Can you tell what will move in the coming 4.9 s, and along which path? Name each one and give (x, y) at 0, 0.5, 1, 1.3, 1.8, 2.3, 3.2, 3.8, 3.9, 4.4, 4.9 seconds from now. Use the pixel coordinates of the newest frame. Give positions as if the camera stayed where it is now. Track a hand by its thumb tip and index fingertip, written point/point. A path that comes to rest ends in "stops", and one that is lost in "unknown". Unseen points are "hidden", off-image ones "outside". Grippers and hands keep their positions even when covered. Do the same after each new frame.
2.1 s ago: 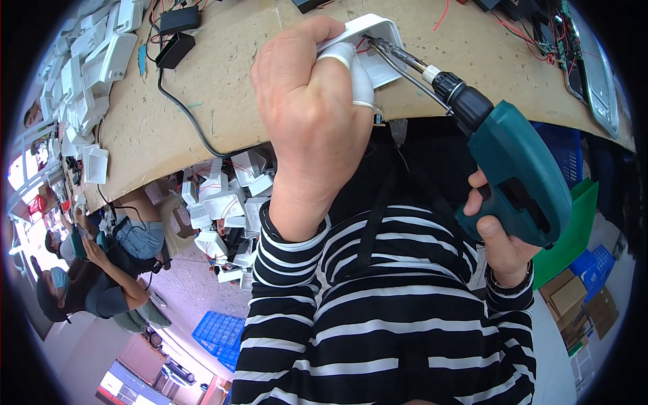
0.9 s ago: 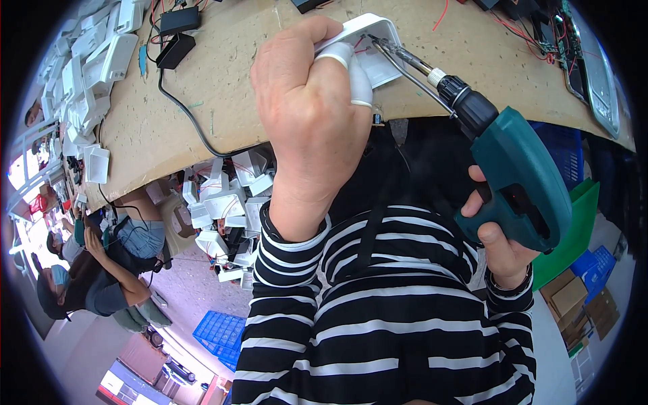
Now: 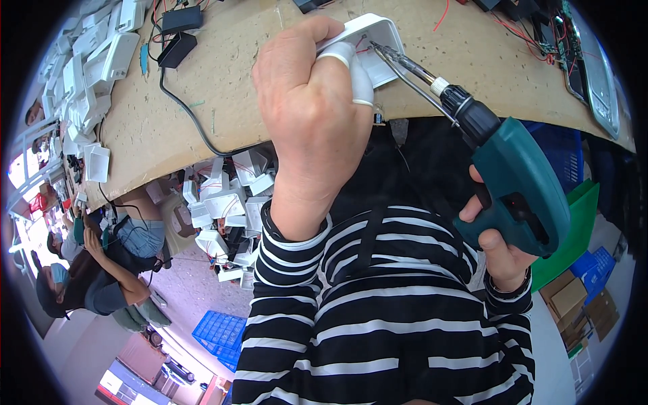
teal soldering gun: (514, 176) (531, 194) (541, 193) (565, 202) (557, 197) (574, 183) (582, 183) (581, 184) (582, 182) (586, 181) (586, 171)
white plastic housing: (367, 51) (365, 51) (362, 56) (262, 192) (214, 204) hidden hidden hidden hidden hidden hidden
white plastic housing: hidden hidden hidden hidden hidden (93, 68) (356, 68) (372, 67) stops
left hand: (342, 58)/(341, 45) (338, 61)/(337, 48) (341, 76)/(333, 67) (258, 196)/(222, 195) (213, 212)/(208, 204) (108, 75)/(105, 62) (313, 104)/(335, 79) (361, 81)/(357, 33) (360, 76)/(359, 29) outside unknown
right hand: (479, 241)/(504, 159) (495, 261)/(510, 176) (508, 258)/(530, 169) (530, 253)/(551, 170) (526, 256)/(548, 164) (543, 244)/(560, 152) (557, 237)/(575, 155) (555, 249)/(567, 160) (557, 248)/(568, 160) (565, 236)/(575, 159) (570, 228)/(569, 150)

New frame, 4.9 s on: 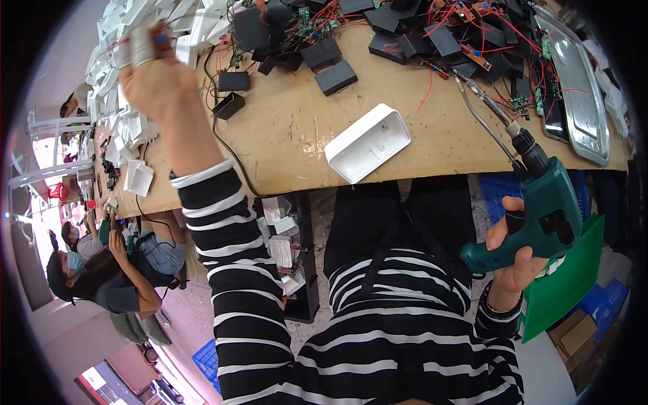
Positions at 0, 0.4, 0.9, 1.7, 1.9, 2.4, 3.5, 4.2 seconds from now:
teal soldering gun: (548, 202) (542, 201) (482, 175) (435, 156) (462, 161) (452, 194) (464, 171) (467, 167)
black module with circuit board and red wires: (157, 43) (276, 121) (330, 178) (344, 196) (329, 205) (370, 241) (394, 211) (397, 208)
left hand: (138, 33)/(135, 35) (268, 128)/(261, 112) (328, 187)/(326, 172) (332, 203)/(328, 191) (320, 217)/(318, 206) (361, 247)/(363, 238) (388, 219)/(384, 206) (391, 215)/(386, 202)
right hand: (529, 254)/(535, 188) (523, 254)/(531, 185) (481, 242)/(459, 160) (470, 208)/(400, 159) (456, 240)/(427, 150) (390, 247)/(414, 180) (413, 212)/(430, 169) (414, 206)/(432, 164)

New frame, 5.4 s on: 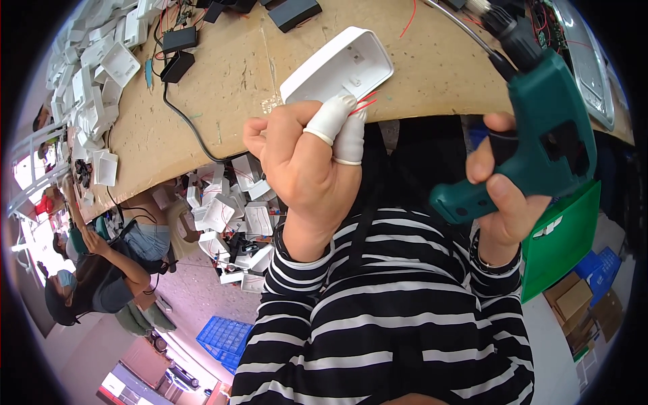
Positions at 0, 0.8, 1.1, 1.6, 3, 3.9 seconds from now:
teal soldering gun: (547, 124) (526, 179) (520, 176) (509, 158) (506, 147) (510, 149)
white plastic housing: (337, 71) (350, 64) (349, 63) (350, 63) (349, 63) hidden
black module with circuit board and red wires: (356, 106) (343, 75) (345, 72) (347, 70) (346, 68) hidden
left hand: (355, 117)/(346, 104) (341, 85)/(334, 76) (340, 84)/(334, 85) (344, 80)/(333, 85) (342, 78)/(331, 83) unknown
right hand: (498, 178)/(528, 104) (485, 235)/(509, 168) (478, 237)/(498, 165) (479, 213)/(497, 143) (478, 207)/(489, 150) (479, 212)/(497, 143)

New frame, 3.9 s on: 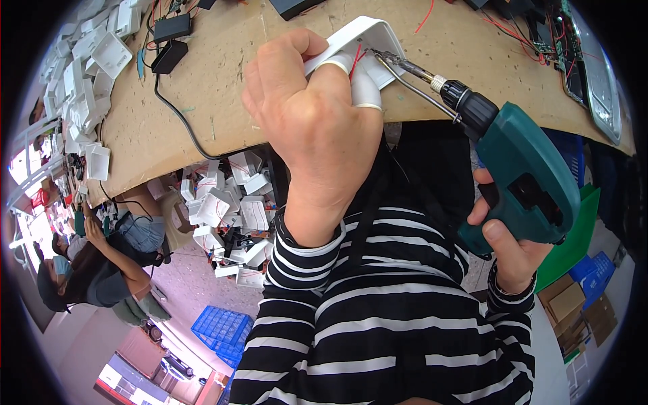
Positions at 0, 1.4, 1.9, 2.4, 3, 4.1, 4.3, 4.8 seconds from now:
teal soldering gun: (522, 162) (464, 66) (465, 64) (563, 187) (531, 166) (526, 147) (526, 148) (532, 154)
white plastic housing: hidden (348, 62) (348, 61) (358, 54) stops
black module with circuit board and red wires: hidden (353, 69) (359, 78) (356, 52) (354, 50) (359, 48) stops
right hand: (485, 225)/(509, 154) (480, 131)/(417, 53) (475, 123)/(417, 56) (530, 242)/(538, 161) (502, 220)/(515, 145) (498, 206)/(506, 133) (499, 206)/(507, 135) (499, 210)/(510, 139)

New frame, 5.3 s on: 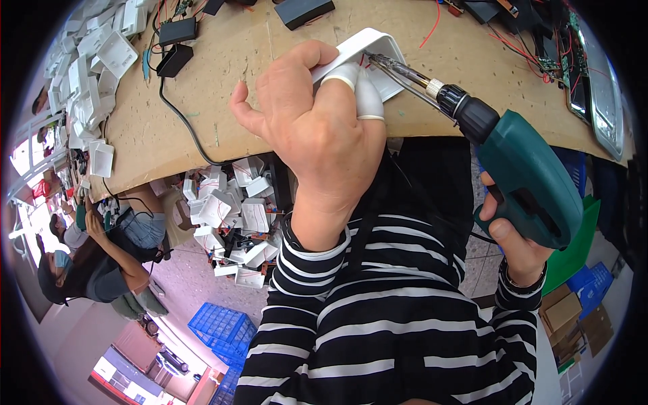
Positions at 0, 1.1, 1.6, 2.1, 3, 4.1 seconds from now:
teal soldering gun: (524, 169) (523, 173) (542, 188) (531, 206) (578, 212) (574, 169)
white plastic housing: (361, 66) (360, 69) (361, 59) (356, 80) (176, 249) hidden
black module with circuit board and red wires: (363, 62) (363, 65) (362, 55) (360, 73) (204, 262) hidden
left hand: (351, 83)/(346, 72) (351, 83)/(345, 74) (355, 78)/(350, 74) (349, 90)/(340, 87) (177, 261)/(171, 255) (119, 135)/(113, 129)
right hand: (490, 226)/(504, 159) (488, 232)/(503, 158) (507, 243)/(521, 169) (496, 252)/(524, 175) (541, 253)/(559, 174) (542, 228)/(549, 139)

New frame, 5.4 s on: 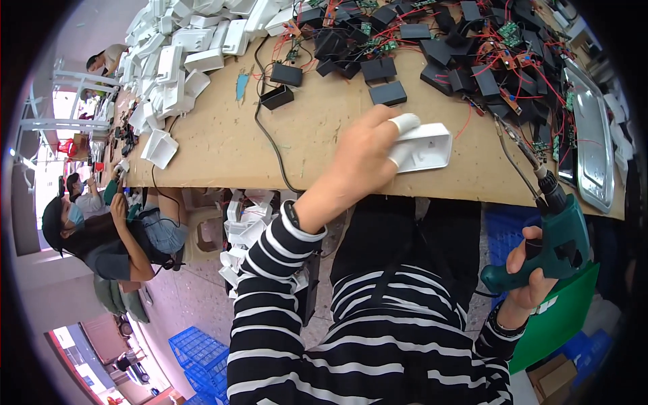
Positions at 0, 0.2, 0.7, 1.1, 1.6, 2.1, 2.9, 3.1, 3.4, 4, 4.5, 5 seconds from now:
teal soldering gun: (560, 235) (564, 243) (562, 240) (563, 233) (563, 231) (561, 230) (561, 232) (563, 228) (562, 229) (564, 228) (559, 222) (513, 179)
black module with circuit board and red wires: (329, 45) (329, 45) (347, 45) (227, 9) (265, 137) (260, 135) (253, 133) (255, 134) (259, 135) (267, 137) (306, 149) (389, 175)
left hand: (399, 142)/(405, 118) (410, 148)/(415, 121) (337, 56)/(335, 35) (215, 9)/(207, 1) (257, 124)/(253, 104) (299, 99)/(291, 90) (302, 96)/(298, 76) (292, 98)/(293, 80) (299, 94)/(295, 78) (262, 58)/(265, 53) (313, 107)/(316, 93) (402, 187)/(403, 175)
right hand: (537, 273)/(552, 218) (541, 281)/(554, 228) (539, 277)/(553, 225) (541, 270)/(553, 219) (542, 266)/(551, 216) (540, 266)/(551, 214) (541, 269)/(551, 217) (542, 264)/(552, 212) (542, 266)/(550, 215) (542, 267)/(550, 213) (539, 267)/(542, 211) (454, 210)/(491, 161)

